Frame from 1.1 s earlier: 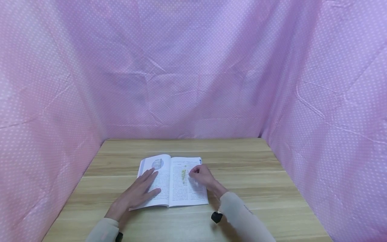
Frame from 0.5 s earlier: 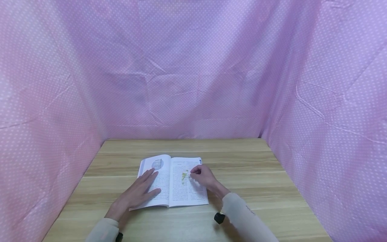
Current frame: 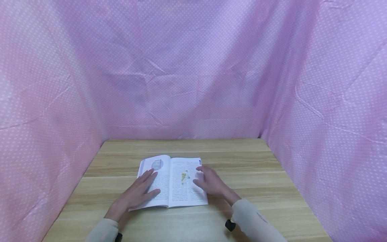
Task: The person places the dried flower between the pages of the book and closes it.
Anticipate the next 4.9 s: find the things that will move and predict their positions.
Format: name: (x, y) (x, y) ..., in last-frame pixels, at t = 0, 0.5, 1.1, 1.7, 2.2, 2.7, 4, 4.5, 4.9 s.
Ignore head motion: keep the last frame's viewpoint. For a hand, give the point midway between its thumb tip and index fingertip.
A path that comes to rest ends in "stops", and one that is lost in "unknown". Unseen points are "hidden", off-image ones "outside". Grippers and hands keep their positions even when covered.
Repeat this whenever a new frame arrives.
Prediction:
white paperback book with dark blue cover picture: (170, 182) (170, 182) (170, 182) (170, 182) (170, 182) (170, 181) (179, 177) (186, 178) (187, 178)
left hand: (155, 183) (155, 183) (154, 185) (150, 198) (145, 196) (148, 194) (167, 184) (179, 186) (184, 194)
right hand: (193, 176) (196, 189) (199, 198) (200, 198) (200, 198) (200, 198) (177, 190) (193, 187) (198, 191)

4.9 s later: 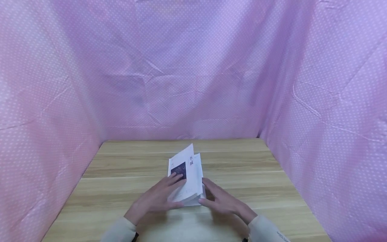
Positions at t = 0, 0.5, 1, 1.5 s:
left hand: (183, 194) (185, 203) (177, 194) (172, 192)
right hand: (196, 190) (205, 193) (201, 191) (202, 190)

